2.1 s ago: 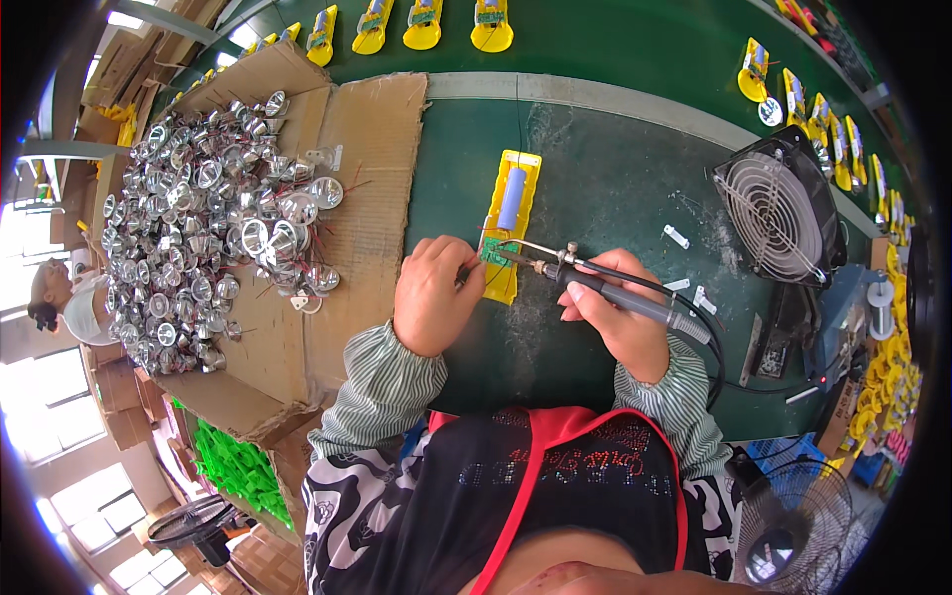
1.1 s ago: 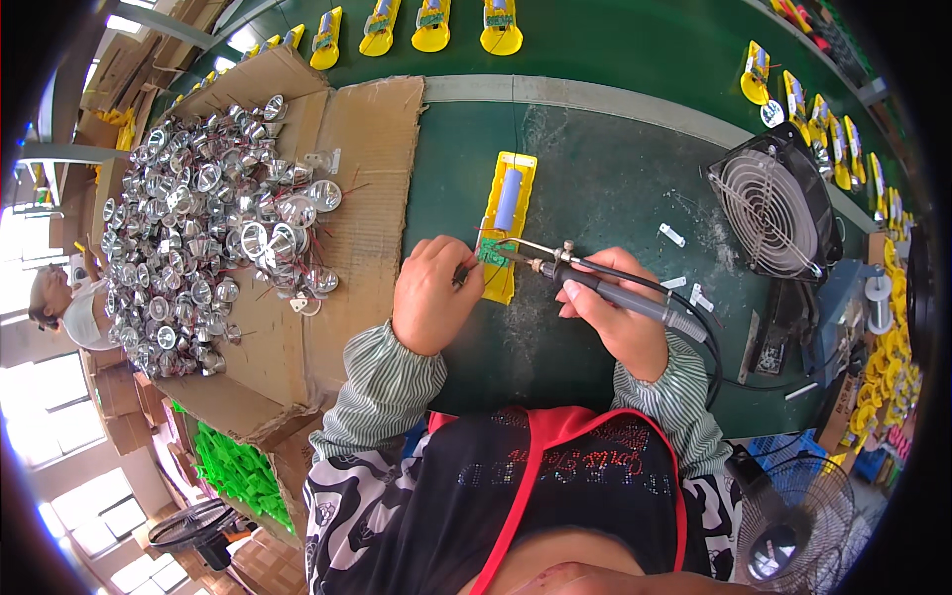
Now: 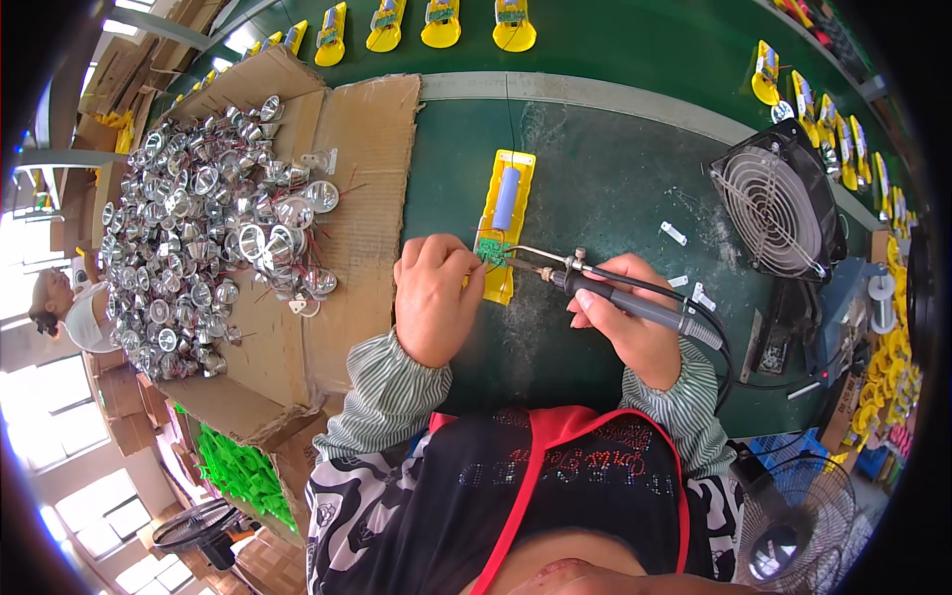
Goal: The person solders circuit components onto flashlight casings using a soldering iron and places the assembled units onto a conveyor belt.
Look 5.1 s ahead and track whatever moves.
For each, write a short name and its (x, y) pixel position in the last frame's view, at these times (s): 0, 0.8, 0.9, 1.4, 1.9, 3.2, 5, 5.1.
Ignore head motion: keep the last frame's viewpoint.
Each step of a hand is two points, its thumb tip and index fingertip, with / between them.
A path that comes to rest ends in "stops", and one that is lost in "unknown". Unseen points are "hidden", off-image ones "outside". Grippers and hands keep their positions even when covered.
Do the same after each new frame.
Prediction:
soldering iron: (628, 302) (654, 305) (659, 306) (700, 307) (703, 296) (651, 313) (605, 289) (605, 289)
yellow flashlight casing: (503, 225) (503, 225) (503, 225) (612, 135) (742, 65) stops
yellow flashlight casing: (513, 21) (513, 21) (513, 21) (513, 21) (533, 4) (492, 225) stops
silver reflector with wires: hidden hidden hidden hidden hidden (402, 269) (444, 277) (444, 275)
left hand: (476, 271)/(472, 266) (478, 276)/(473, 269) (480, 276)/(472, 268) (578, 204)/(572, 159) (561, 55)/(552, 43) (410, 234)/(402, 230) (466, 269)/(456, 270) (466, 270)/(456, 270)
right hand: (587, 296)/(590, 282) (612, 300)/(616, 283) (618, 301)/(623, 285) (671, 298)/(675, 287) (681, 287)/(686, 278) (618, 309)/(622, 294) (562, 283)/(565, 270) (562, 282)/(565, 269)

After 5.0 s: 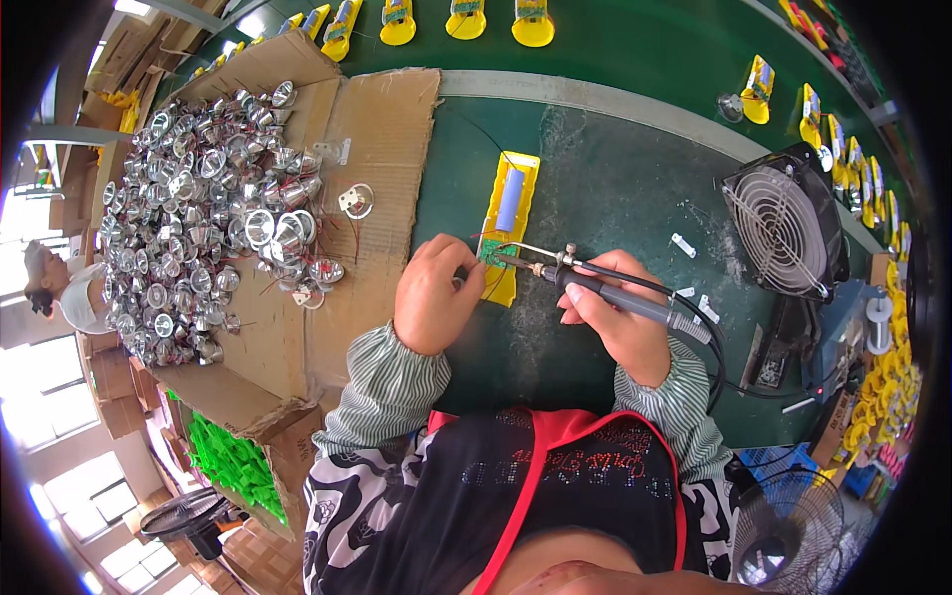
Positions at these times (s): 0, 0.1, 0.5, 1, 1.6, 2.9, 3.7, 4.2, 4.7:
soldering iron: (617, 297) (617, 297) (624, 296) (666, 313) (712, 312) (679, 328) (638, 311) (617, 292) (641, 297)
silver reflector with wires: (460, 277) (461, 273) (464, 275) (622, 175) (741, 105) stops
silver reflector with wires: (355, 201) (355, 201) (355, 201) (355, 201) (355, 201) (352, 204) (451, 280) (451, 274) hidden
left hand: (477, 269)/(467, 270) (478, 270)/(468, 269) (479, 269)/(468, 269) (498, 297)/(477, 274) (634, 67)/(632, 32) (363, 239)/(368, 226) (474, 267)/(465, 266) (477, 270)/(469, 267) unknown
right hand: (576, 289)/(579, 276) (575, 288)/(579, 275) (583, 287)/(586, 274) (633, 303)/(637, 291) (690, 296)/(694, 288) (651, 317)/(656, 304) (597, 303)/(600, 286) (576, 285)/(578, 272) (596, 292)/(600, 277)

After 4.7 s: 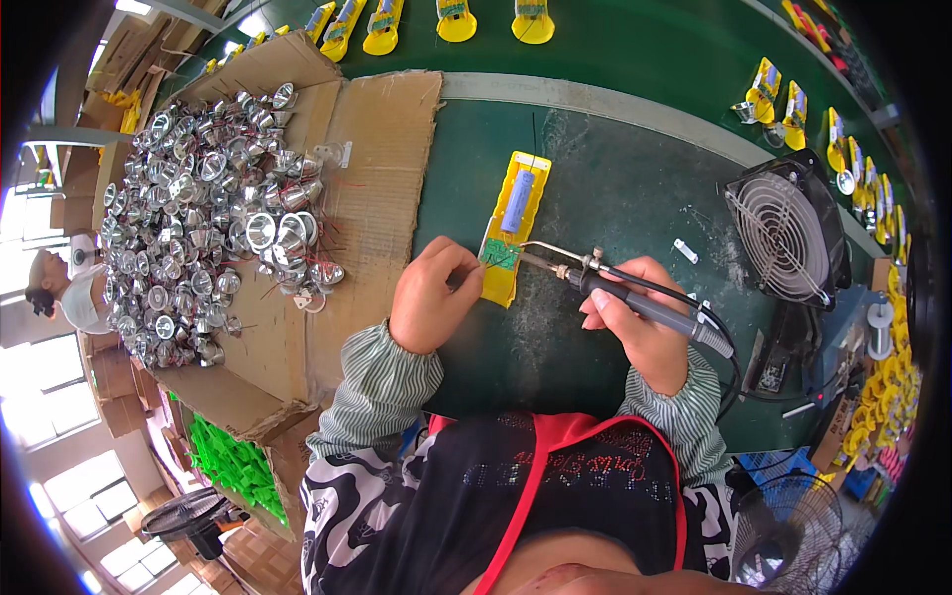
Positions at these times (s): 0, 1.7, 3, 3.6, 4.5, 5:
soldering iron: (643, 303) (659, 305) (716, 320) (717, 332) (688, 340) (682, 341)
yellow flashlight casing: (533, 16) (533, 16) outside (558, 164) (541, 242) (541, 242)
silver reflector with wires: hidden hidden hidden hidden (329, 277) (422, 272)
right hand: (598, 299)/(602, 283) (613, 297)/(618, 282) (697, 306)/(700, 297) (693, 318)/(697, 307) (663, 334)/(669, 318) (647, 330)/(653, 314)

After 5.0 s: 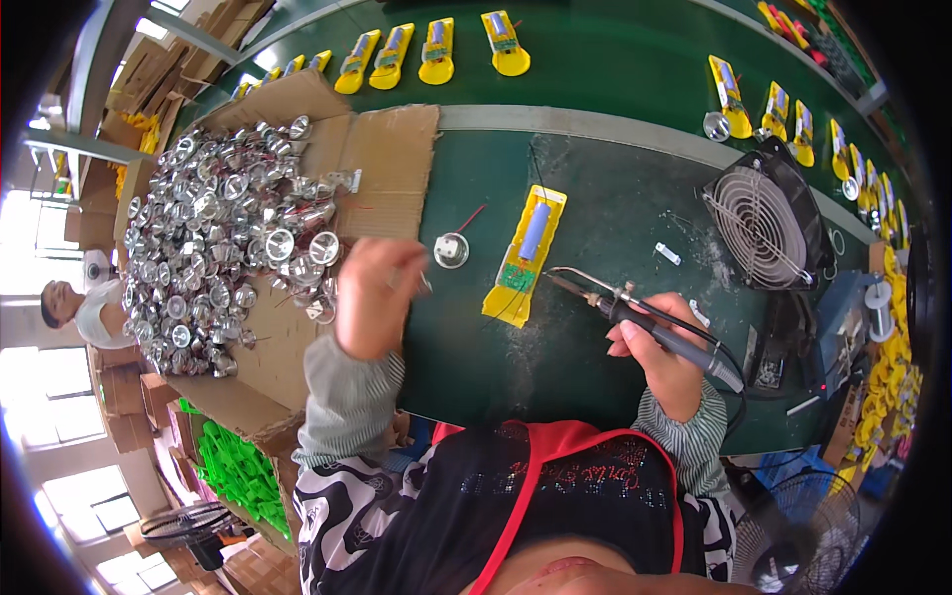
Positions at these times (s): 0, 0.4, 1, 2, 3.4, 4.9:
soldering iron: (663, 335) (634, 322) (625, 317) (645, 330) (682, 329) (707, 332)
yellow flashlight casing: (525, 256) (525, 256) (525, 256) (525, 256) (549, 243) (746, 113)
yellow flashlight casing: (504, 43) (504, 43) (504, 43) (504, 43) (504, 43) (539, 267)
silver reflector with wires: (418, 283) (480, 285) (486, 277) (490, 321) hidden (721, 138)
left hand: (417, 264)/(413, 256) (494, 290)/(486, 287) (494, 296)/(486, 293) (492, 296)/(488, 292) (522, 320)/(513, 279) (517, 345)/(538, 327)
right hand: (627, 326)/(634, 311) (594, 315)/(598, 301) (586, 312)/(589, 300) (603, 325)/(607, 309) (654, 320)/(659, 307) (685, 322)/(690, 310)

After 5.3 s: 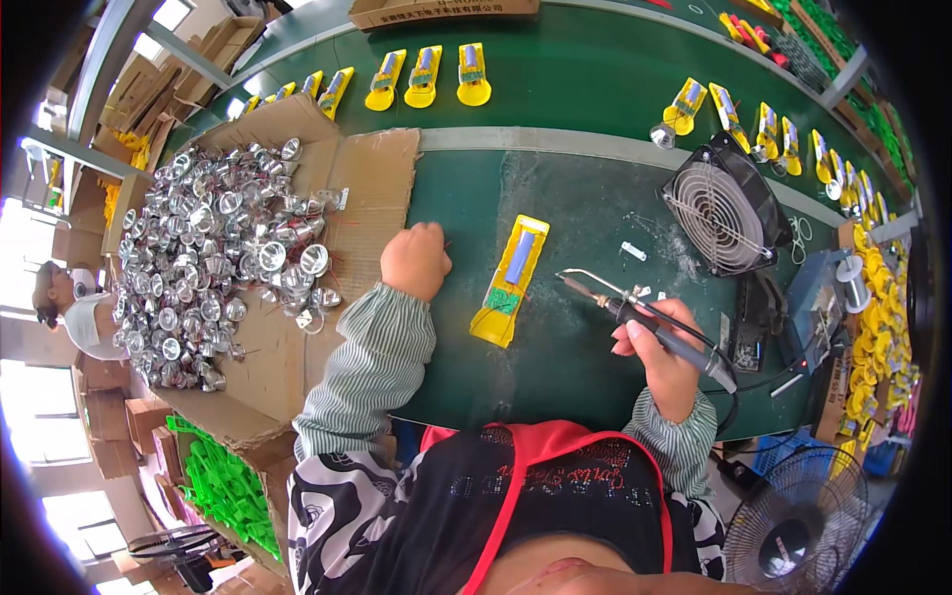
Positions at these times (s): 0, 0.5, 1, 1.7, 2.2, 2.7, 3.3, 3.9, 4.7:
soldering iron: (660, 333) (633, 347) (609, 333) (625, 336) (615, 335) (615, 335) (631, 334) (688, 310) (682, 301)
yellow flashlight casing: (510, 280) (510, 280) (510, 280) (510, 280) (510, 280) (510, 280) (510, 280) (571, 219) (679, 107)
yellow flashlight casing: (473, 74) (473, 74) (473, 74) (473, 74) (473, 74) (473, 74) (473, 74) (473, 74) (518, 66)
silver reflector with wires: (436, 245) (451, 322) (468, 320) (470, 317) hidden hidden hidden hidden (646, 116)
left hand: (441, 253)/(430, 238) (467, 306)/(463, 301) (482, 317)/(475, 313) (481, 317)/(476, 314) (489, 314)/(487, 308) (493, 315)/(489, 309) (493, 315)/(489, 311) (547, 286)/(540, 247) (533, 115)/(534, 105)
right hand: (634, 324)/(638, 315) (598, 344)/(600, 331) (573, 331)/(574, 317) (589, 332)/(591, 320) (579, 331)/(582, 319) (577, 333)/(580, 320) (592, 331)/(594, 319) (665, 301)/(669, 290) (661, 290)/(665, 283)

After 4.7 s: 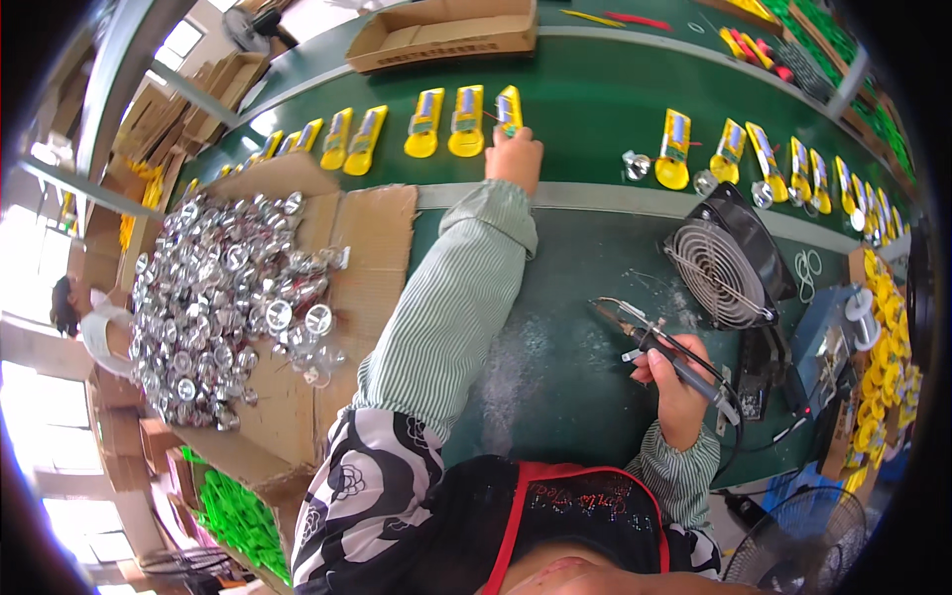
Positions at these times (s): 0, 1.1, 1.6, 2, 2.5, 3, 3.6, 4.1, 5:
soldering iron: (677, 364) (643, 394) (607, 398) (586, 381) (586, 380) (599, 386) (584, 378) (579, 373) (670, 379)
yellow flashlight casing: (509, 115) (496, 322) (496, 322) (496, 322) (496, 322) (496, 322) (496, 322) (496, 322) (566, 270)
silver reflector with wires: hidden (345, 348) (448, 385) (449, 381) (450, 376) (451, 371) hidden hidden hidden
left hand: (529, 163)/(529, 151) (337, 337)/(340, 330) (447, 357)/(443, 349) (465, 363)/(458, 361) (466, 363)/(457, 364) (464, 365)/(457, 360) (466, 354)/(458, 352) (466, 354)/(458, 353) (539, 326)/(532, 289)
right hand: (655, 354)/(659, 346) (618, 386)/(623, 375) (567, 395)/(571, 381) (549, 380)/(553, 368) (546, 378)/(551, 367) (560, 386)/(565, 371) (546, 374)/(550, 362) (542, 371)/(546, 358) (645, 369)/(651, 358)

